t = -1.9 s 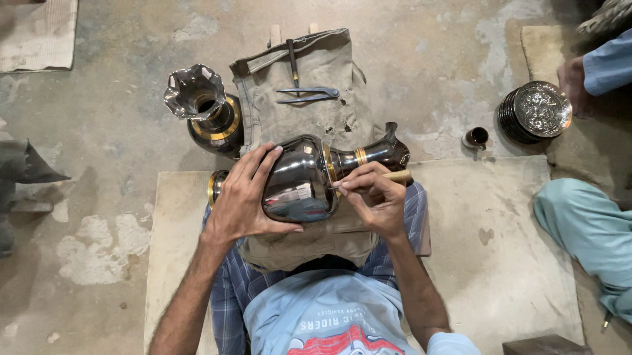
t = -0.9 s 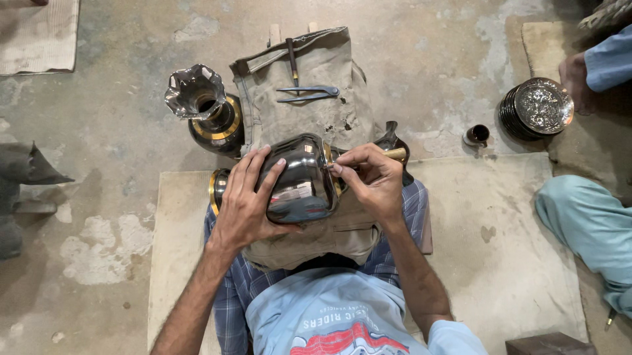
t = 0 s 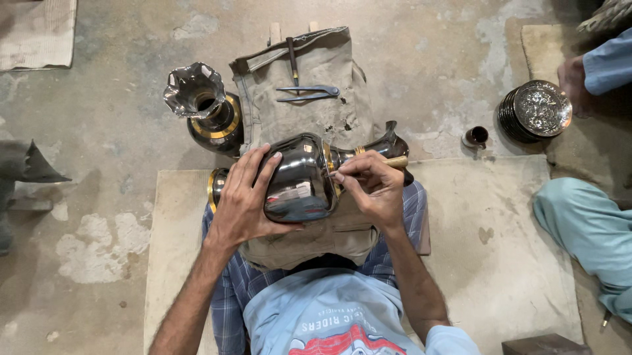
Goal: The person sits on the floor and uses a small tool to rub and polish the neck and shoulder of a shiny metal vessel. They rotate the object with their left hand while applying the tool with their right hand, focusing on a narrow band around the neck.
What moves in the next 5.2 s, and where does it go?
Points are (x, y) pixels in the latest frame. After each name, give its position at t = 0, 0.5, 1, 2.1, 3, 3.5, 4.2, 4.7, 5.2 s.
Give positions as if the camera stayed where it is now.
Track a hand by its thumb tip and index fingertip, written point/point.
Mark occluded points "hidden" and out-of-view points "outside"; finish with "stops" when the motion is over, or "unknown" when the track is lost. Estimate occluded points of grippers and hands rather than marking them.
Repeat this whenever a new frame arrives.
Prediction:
right hand: (340, 176)/(343, 171) (341, 180)/(344, 177) (343, 189)/(345, 185) (343, 174)/(343, 171) (334, 168)/(336, 161) (334, 169)/(335, 161) (336, 170)/(339, 163) (337, 172)/(338, 166) (337, 179)/(340, 173)

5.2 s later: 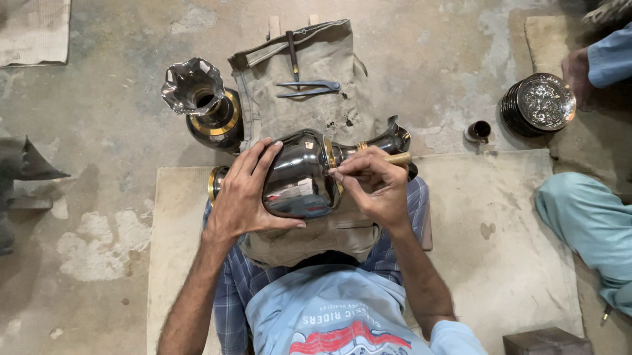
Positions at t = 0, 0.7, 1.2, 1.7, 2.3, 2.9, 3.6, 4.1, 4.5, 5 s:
left hand: (303, 226)/(278, 141) (302, 226)/(277, 139) (301, 224)/(277, 138) (299, 220)/(278, 135) (303, 226)/(280, 158) (299, 224)/(277, 153) (300, 224)/(276, 148) (299, 224)/(276, 148) (300, 224)/(276, 145) (301, 225)/(277, 142)
right hand: (338, 175)/(342, 170) (338, 174)/(342, 168) (341, 177)/(342, 172) (344, 187)/(344, 184) (339, 168)/(342, 164) (339, 174)/(340, 169) (337, 171)/(340, 167) (340, 177)/(341, 170) (339, 177)/(341, 172) (345, 185)/(345, 182)

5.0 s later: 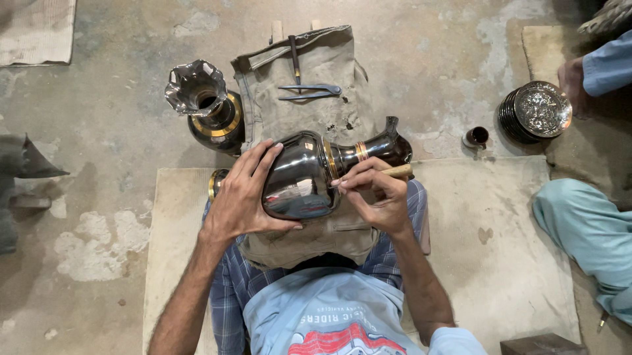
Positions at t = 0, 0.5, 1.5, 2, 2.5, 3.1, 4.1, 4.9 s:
small tool with light wooden handle: (383, 175) (384, 177) (381, 163) (380, 162) (382, 166) (383, 176) (381, 173) (380, 160)
left hand: (300, 227)/(277, 144) (299, 227)/(276, 141) (301, 215)/(285, 156) (300, 230)/(280, 151) (301, 226)/(277, 148) (301, 227)/(277, 146) (299, 228)/(279, 141) (300, 224)/(282, 158)
right hand: (345, 188)/(345, 185) (344, 192)/(345, 187) (340, 175)/(342, 171) (337, 174)/(341, 169) (340, 179)/(342, 173) (343, 190)/(344, 187) (342, 187)/(343, 181) (337, 171)/(341, 167)

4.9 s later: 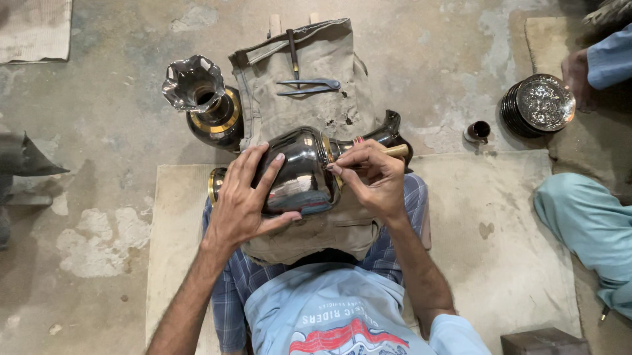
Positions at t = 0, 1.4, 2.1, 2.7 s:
small tool with light wooden handle: (380, 155) (382, 167) (381, 165) (384, 174)
left hand: (300, 220)/(281, 153) (295, 224)/(270, 141) (295, 227)/(271, 139) (293, 225)/(272, 135)
right hand: (337, 167)/(341, 163) (343, 182)/(344, 180) (341, 180)/(343, 173) (343, 189)/(345, 185)

